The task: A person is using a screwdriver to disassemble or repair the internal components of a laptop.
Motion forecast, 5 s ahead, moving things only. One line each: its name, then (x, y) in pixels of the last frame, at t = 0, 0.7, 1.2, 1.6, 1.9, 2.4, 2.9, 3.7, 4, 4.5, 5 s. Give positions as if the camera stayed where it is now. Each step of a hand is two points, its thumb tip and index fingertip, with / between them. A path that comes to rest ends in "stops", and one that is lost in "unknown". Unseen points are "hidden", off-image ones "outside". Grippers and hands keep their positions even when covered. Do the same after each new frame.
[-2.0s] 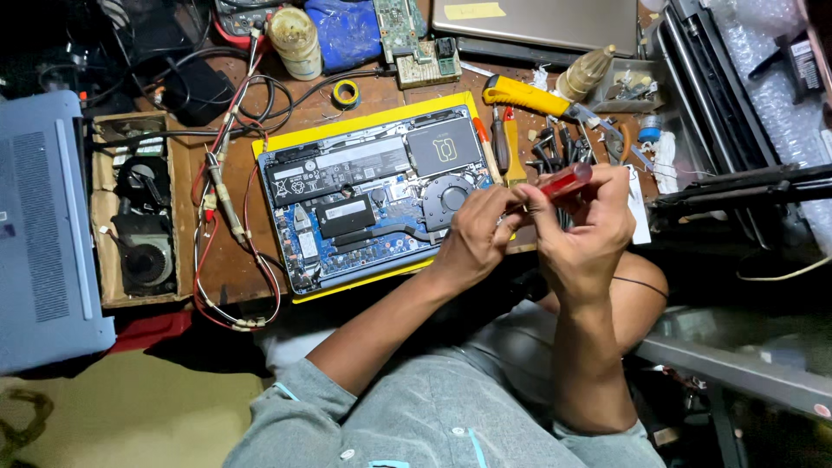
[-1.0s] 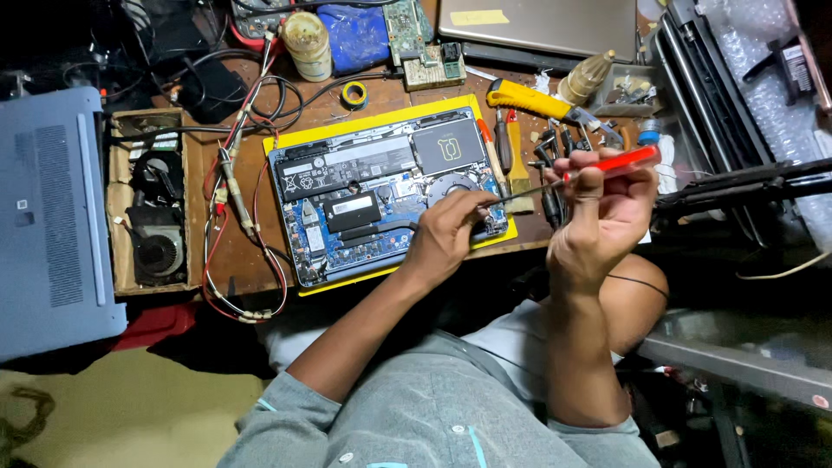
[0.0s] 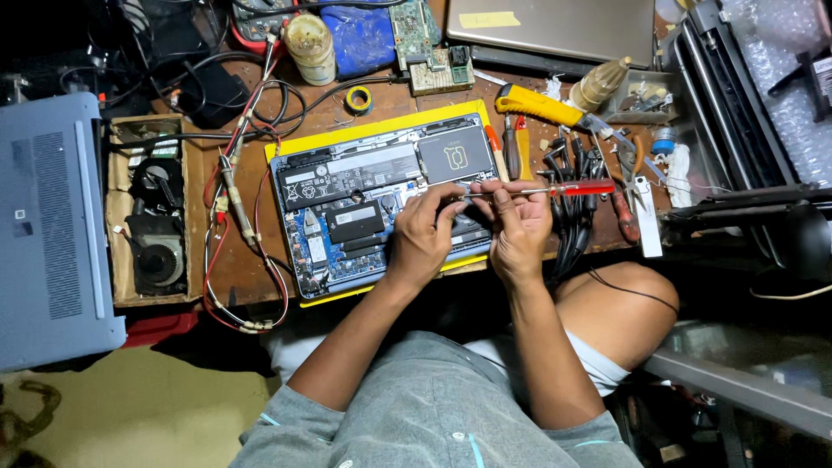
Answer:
red-handled screwdriver: (551, 190) (554, 196) (555, 196) (561, 195) (620, 181) (580, 149) (531, 124) (526, 117) (538, 107) (541, 105) (532, 109)
left hand: (460, 204)/(462, 193) (445, 192)/(442, 194) (446, 192)/(444, 195) (447, 195)/(448, 196) (455, 201)/(446, 175) (456, 203)/(454, 188) (483, 184)/(480, 161) (511, 152)/(510, 150) (488, 154)/(498, 167) (498, 152)/(507, 157) (486, 146)/(492, 165)
right hand: (501, 187)/(510, 186) (512, 189)/(520, 188) (515, 190)/(523, 191) (514, 190)/(524, 191) (540, 170)/(549, 173) (517, 160)/(517, 162) (488, 149)/(507, 168) (495, 122)/(539, 117) (524, 123)/(524, 70) (520, 111)/(524, 66) (496, 120)/(506, 73)

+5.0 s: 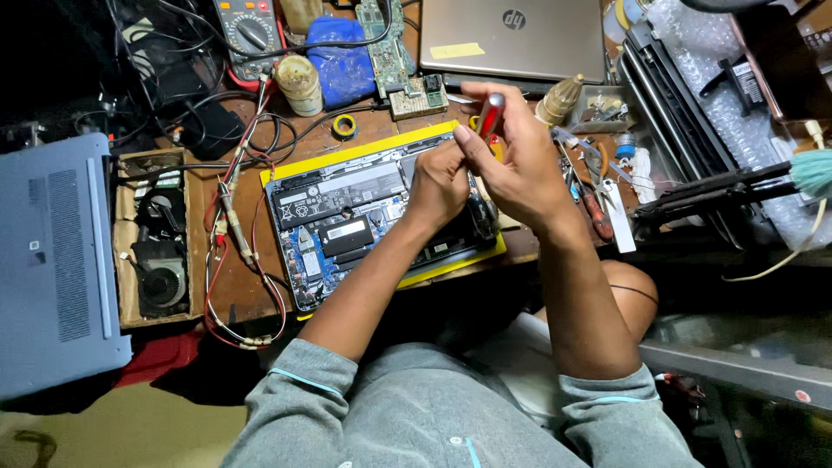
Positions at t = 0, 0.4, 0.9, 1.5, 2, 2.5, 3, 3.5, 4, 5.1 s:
red-handled screwdriver: (489, 120) (492, 118) (488, 121) (497, 123) (493, 126) (490, 126) (498, 129) (500, 126) (555, 152) (543, 193)
left hand: (459, 159)/(465, 175) (474, 156)/(479, 162) (465, 177)/(470, 184) (478, 171)/(481, 185) (469, 174)/(476, 185) (475, 169)/(486, 178) (478, 176)/(488, 181) (480, 173)/(490, 169) (467, 199)/(478, 182) (454, 200)/(459, 197)
right hand: (458, 130)/(464, 91) (459, 117)/(509, 122) (464, 121)/(490, 117) (462, 126)/(502, 118) (466, 128)/(481, 104) (473, 128)/(475, 104) (478, 122)/(494, 111) (478, 122)/(509, 123) (522, 150)/(523, 144) (485, 194)/(490, 194)

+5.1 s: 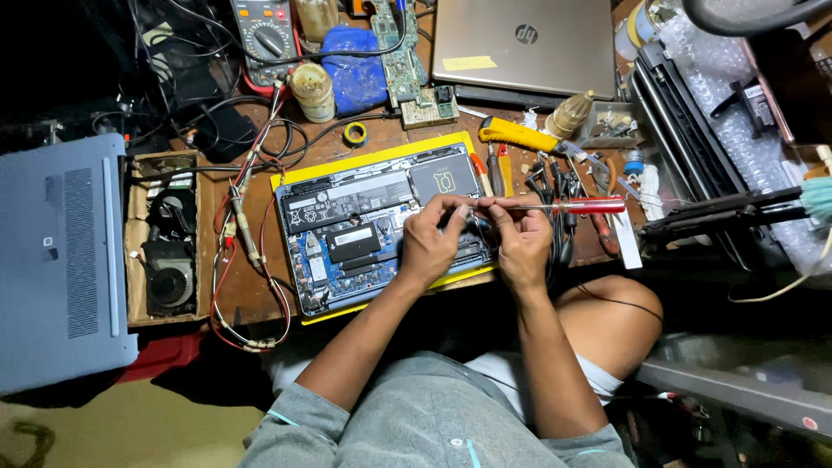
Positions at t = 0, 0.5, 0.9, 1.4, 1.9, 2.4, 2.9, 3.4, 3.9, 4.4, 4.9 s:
red-handled screwdriver: (554, 205) (584, 226) (585, 225) (529, 110) (513, 99) (491, 85) (500, 78) (501, 79) (496, 77) stops
left hand: (464, 209)/(469, 206) (454, 197)/(458, 198) (454, 198)/(459, 195) (481, 202)/(463, 173) (475, 202)/(463, 174) (459, 133)/(461, 125) (455, 143)/(476, 136) (485, 121)/(487, 131) (479, 123)/(478, 131) (481, 116)/(486, 132) (473, 115)/(478, 129)
right hand: (495, 204)/(500, 204) (515, 206)/(520, 210) (512, 203)/(519, 207) (480, 130)/(484, 128) (469, 128)/(473, 127) (457, 127)/(480, 130) (494, 83)/(492, 58) (487, 81)/(491, 39) (481, 84)/(491, 38) (465, 82)/(482, 38) (462, 76)/(500, 83)

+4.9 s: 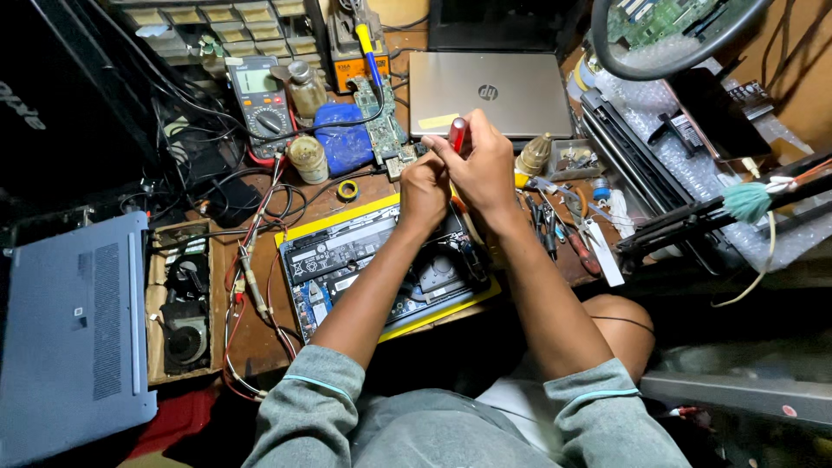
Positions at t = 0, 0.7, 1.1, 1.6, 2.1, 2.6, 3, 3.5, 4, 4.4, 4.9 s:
red-handled screwdriver: (455, 139) (455, 144) (458, 142) (447, 135) (482, 181) (526, 242) (516, 248) (525, 270) stops
left hand: (446, 166)/(451, 177) (451, 179)/(452, 182) (450, 171)/(453, 178) (445, 166)/(448, 177) (444, 228)/(443, 209) (427, 268)/(423, 255) (419, 277)/(423, 277) (397, 277)/(406, 271) (404, 278)/(414, 274) (395, 275)/(409, 266) (406, 254)/(400, 248)
right hand: (427, 137)/(460, 139) (429, 141)/(443, 118) (432, 139)/(461, 145) (453, 145)/(443, 136) (466, 188)/(463, 172) (466, 250)/(465, 247) (459, 261)/(458, 261) (457, 270)/(458, 271) (449, 274)/(450, 279) (454, 273)/(454, 277) (461, 273)/(460, 276)

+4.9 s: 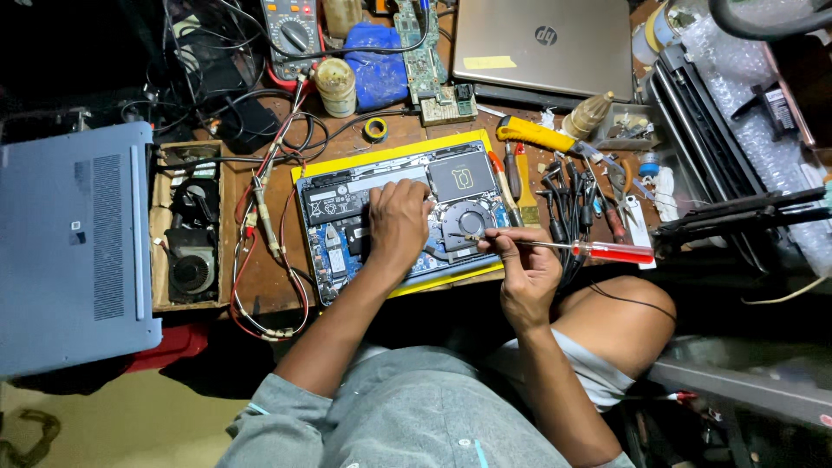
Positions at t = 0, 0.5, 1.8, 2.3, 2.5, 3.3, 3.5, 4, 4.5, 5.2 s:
red-handled screwdriver: (573, 247) (561, 228) (470, 160) (467, 157) (452, 157) (459, 154) (447, 152) (450, 156) (459, 168) (450, 163)
left hand: (433, 205)/(427, 198) (430, 190)/(427, 191) stops
right hand: (500, 234)/(499, 236) (498, 213)/(486, 214) (428, 189)/(433, 180) (431, 177)/(427, 170) (435, 182)/(433, 184) (437, 173)/(486, 121) (440, 156)/(466, 105) (455, 152)/(463, 128) (442, 164)/(473, 146) (447, 157)/(464, 136)

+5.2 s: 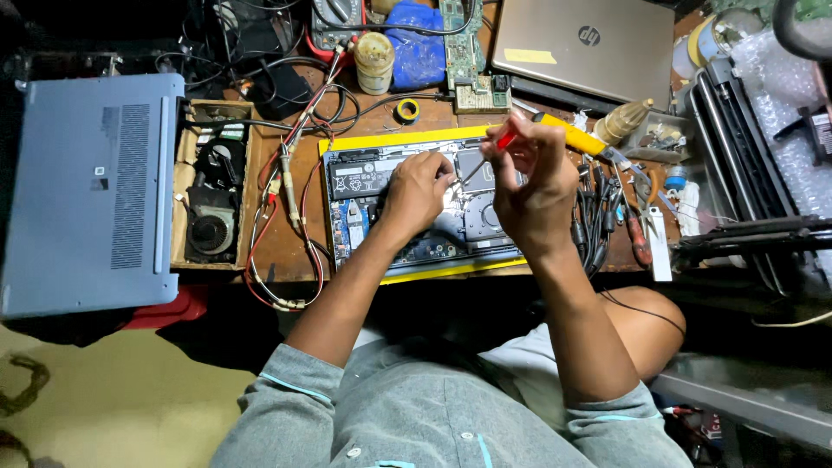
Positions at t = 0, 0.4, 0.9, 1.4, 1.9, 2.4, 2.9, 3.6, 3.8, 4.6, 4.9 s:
red-handled screwdriver: (498, 147) (499, 151) (500, 157) (565, 181) (544, 222) (551, 239) (551, 239) (441, 176) (375, 159) (323, 151) (309, 145)
left hand: (456, 178)/(449, 176) (455, 180)/(449, 177) (455, 182)/(451, 177) (441, 208)/(460, 199) (441, 248)/(444, 249) (422, 258)/(432, 263) (419, 257)/(433, 267) (321, 223)/(317, 207) (320, 229)/(321, 209) (337, 192)/(341, 196) (333, 192)/(352, 187)
right hand: (494, 141)/(517, 121) (485, 146)/(520, 124) (497, 158)/(540, 124) (576, 173)/(640, 162) (496, 227)/(498, 216) (497, 241)/(498, 236) (494, 242)/(495, 237) (373, 195)/(372, 190) (337, 187)/(339, 193) (310, 199)/(317, 162) (312, 160)/(309, 140)

